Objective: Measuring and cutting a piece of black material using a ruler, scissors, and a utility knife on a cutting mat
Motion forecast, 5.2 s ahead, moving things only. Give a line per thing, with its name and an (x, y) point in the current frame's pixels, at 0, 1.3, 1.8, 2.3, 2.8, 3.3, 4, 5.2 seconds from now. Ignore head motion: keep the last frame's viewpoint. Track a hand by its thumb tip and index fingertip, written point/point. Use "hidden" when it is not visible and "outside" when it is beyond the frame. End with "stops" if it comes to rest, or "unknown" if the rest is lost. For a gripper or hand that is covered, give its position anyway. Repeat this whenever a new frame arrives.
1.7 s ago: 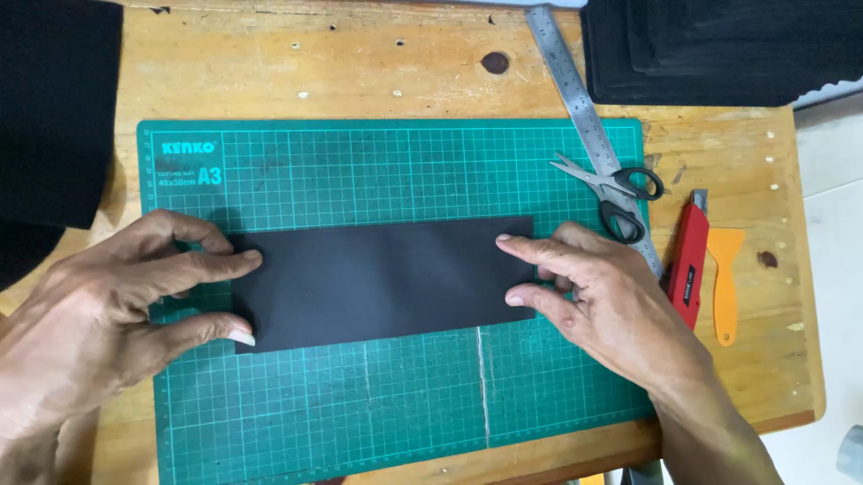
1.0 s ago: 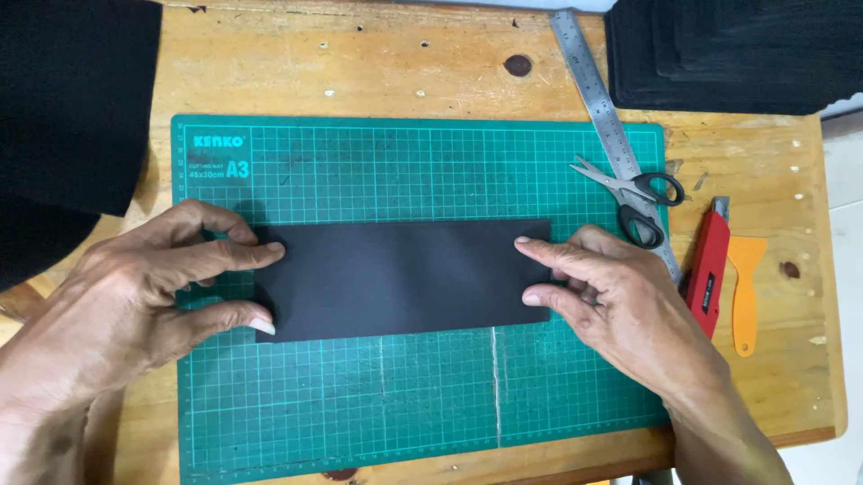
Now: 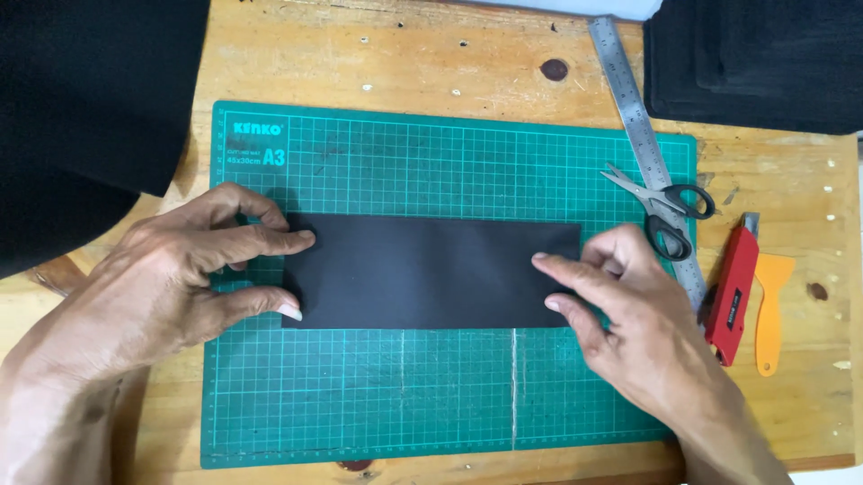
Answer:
left hand: (284, 314)/(310, 244) (293, 312)/(315, 237) (288, 312)/(314, 241) (300, 294)/(313, 241) (298, 297)/(314, 240) (301, 317)/(311, 241) (282, 319)/(301, 249) (299, 321)/(308, 251)
right hand: (552, 300)/(538, 259) (540, 319)/(517, 281) (552, 319)/(525, 280) (547, 315)/(519, 279) (531, 313)/(509, 276) (514, 317)/(499, 277) (553, 310)/(538, 273) (519, 317)/(513, 259)

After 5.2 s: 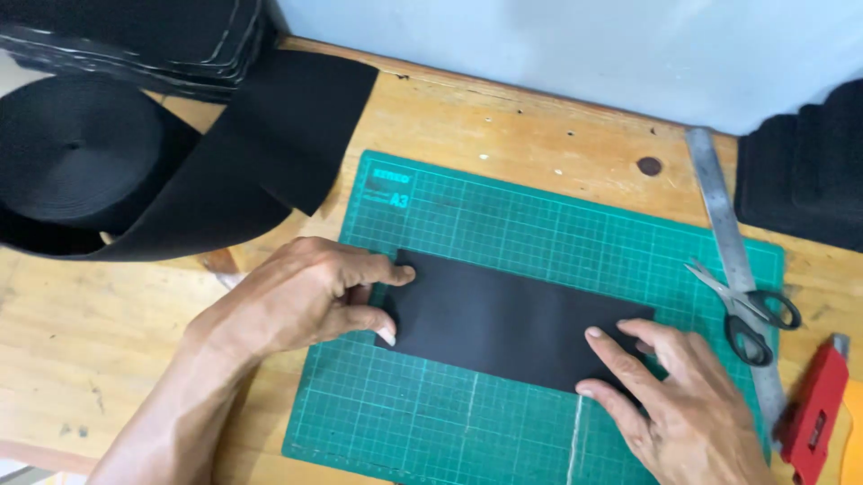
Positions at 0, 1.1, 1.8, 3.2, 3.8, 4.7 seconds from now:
left hand: (395, 341)/(412, 282) (383, 328)/(397, 275) (388, 335)/(400, 271) (373, 326)/(388, 272) (634, 360)/(644, 342) (639, 402)/(644, 343)
right hand: (585, 385)/(590, 328) (603, 392)/(564, 326) (586, 380)/(569, 326) (618, 383)/(621, 352) (625, 385)/(629, 349) (693, 377)/(696, 360)

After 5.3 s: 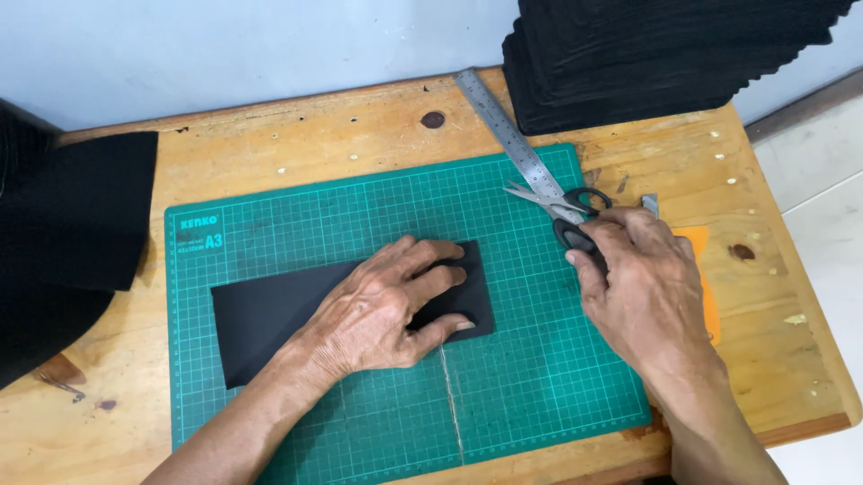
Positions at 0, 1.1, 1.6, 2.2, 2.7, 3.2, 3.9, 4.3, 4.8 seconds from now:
steel ruler: (542, 182) (541, 183) (535, 194) (444, 254) (450, 255) stops
black-handled scissors: (558, 209) hidden hidden (618, 217) stops
left hand: (466, 322)/(464, 278) (466, 323)/(471, 284) (466, 320)/(471, 287) (442, 289)/(446, 262) (459, 313)/(461, 266) (470, 331)/(463, 258) stops
right hand: (574, 258)/(584, 228) (562, 231)/(573, 192) (550, 210)/(550, 209) (464, 287)/(466, 269) (476, 408)/(484, 371) (479, 414)/(484, 375) (475, 413)/(484, 377) (473, 413)/(483, 377) (468, 412)/(486, 375)

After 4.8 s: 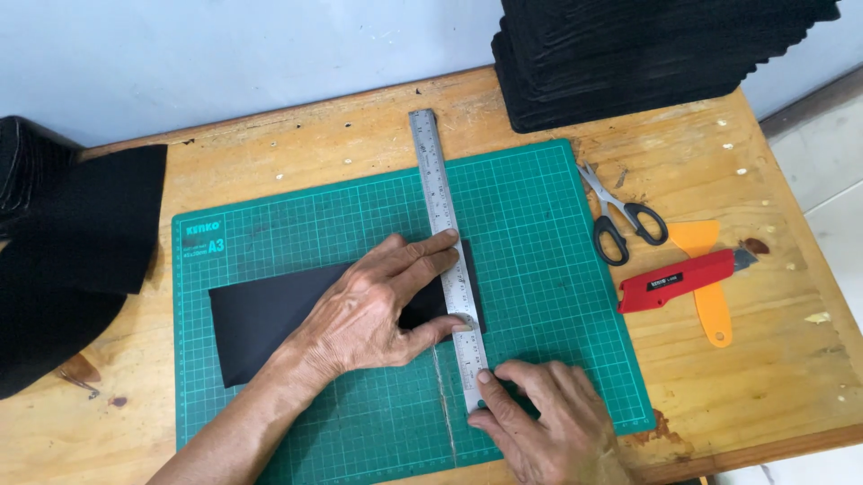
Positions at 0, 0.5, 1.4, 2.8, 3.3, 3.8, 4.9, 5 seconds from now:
left hand: (461, 328)/(458, 251) (463, 329)/(459, 253) (462, 330)/(458, 252) (466, 329)/(459, 256) (465, 347)/(456, 253) stops
right hand: (462, 410)/(477, 372) (466, 411)/(478, 373) (464, 414)/(476, 377) (468, 419)/(479, 395) (475, 422)/(476, 389) (475, 417)/(478, 389) (473, 420)/(482, 394) (474, 422)/(482, 395)

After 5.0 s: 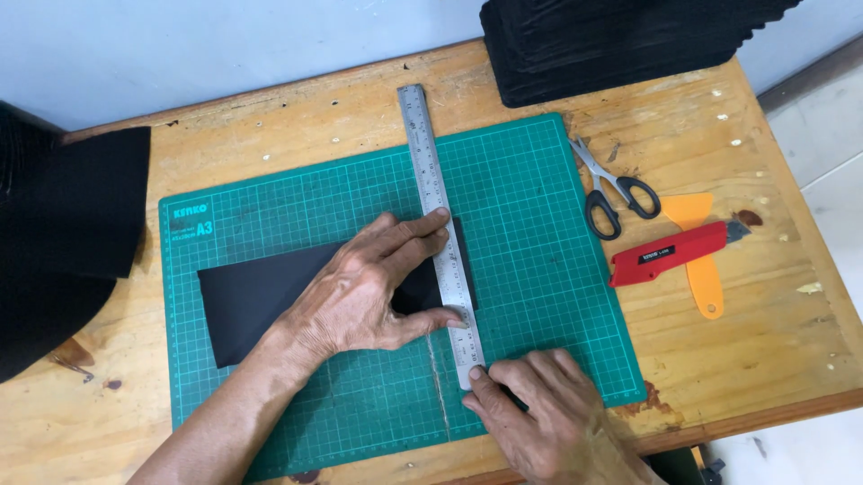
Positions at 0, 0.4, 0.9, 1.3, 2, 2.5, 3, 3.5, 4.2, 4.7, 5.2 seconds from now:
red utility knife: (674, 252) (674, 252) (674, 252) (672, 250) (807, 277) (727, 333) (531, 417) (511, 405) (510, 405) (511, 404) (634, 369)
left hand: (455, 325)/(448, 235) (455, 323)/(448, 236) (461, 322)/(445, 254) (461, 324)/(450, 251) (464, 333)/(448, 249) (465, 331)/(446, 251) (465, 331)/(449, 247) stops
right hand: (463, 398)/(470, 371) (464, 396)/(469, 371) (492, 404)/(484, 368) (707, 259)/(704, 218) (800, 367)/(764, 229) (663, 315)/(681, 277) (490, 381)/(507, 358) (458, 386)/(494, 370) (464, 378)/(491, 370) (463, 381)/(489, 367) (575, 343)/(577, 285)

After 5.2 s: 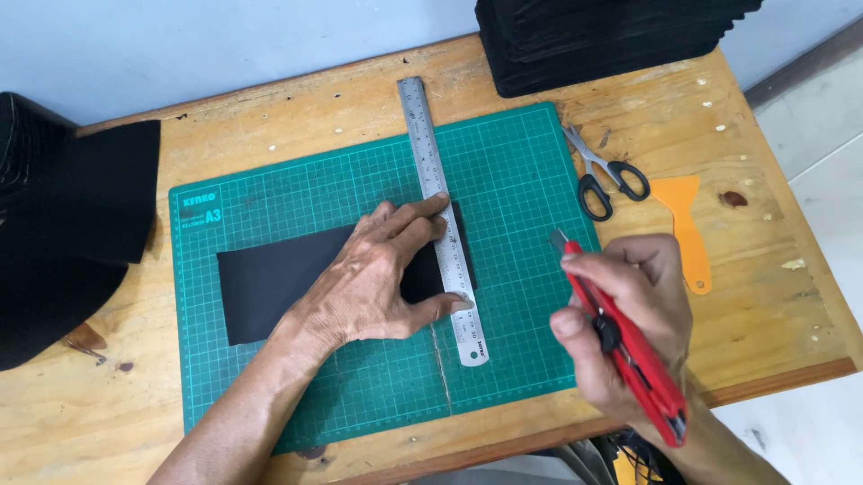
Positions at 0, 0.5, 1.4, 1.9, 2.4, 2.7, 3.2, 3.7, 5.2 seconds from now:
red utility knife: (620, 337) (537, 248) (492, 267) (492, 283) (502, 344) (509, 370) (527, 377) (506, 259) (508, 383)
right hand: (564, 313)/(566, 262) (487, 222)/(480, 200) (456, 237)/(452, 207) (457, 253)/(453, 225) (464, 306)/(460, 275) (473, 327)/(466, 297) (485, 334)/(473, 304) (464, 229)/(461, 205) (473, 334)/(466, 303)

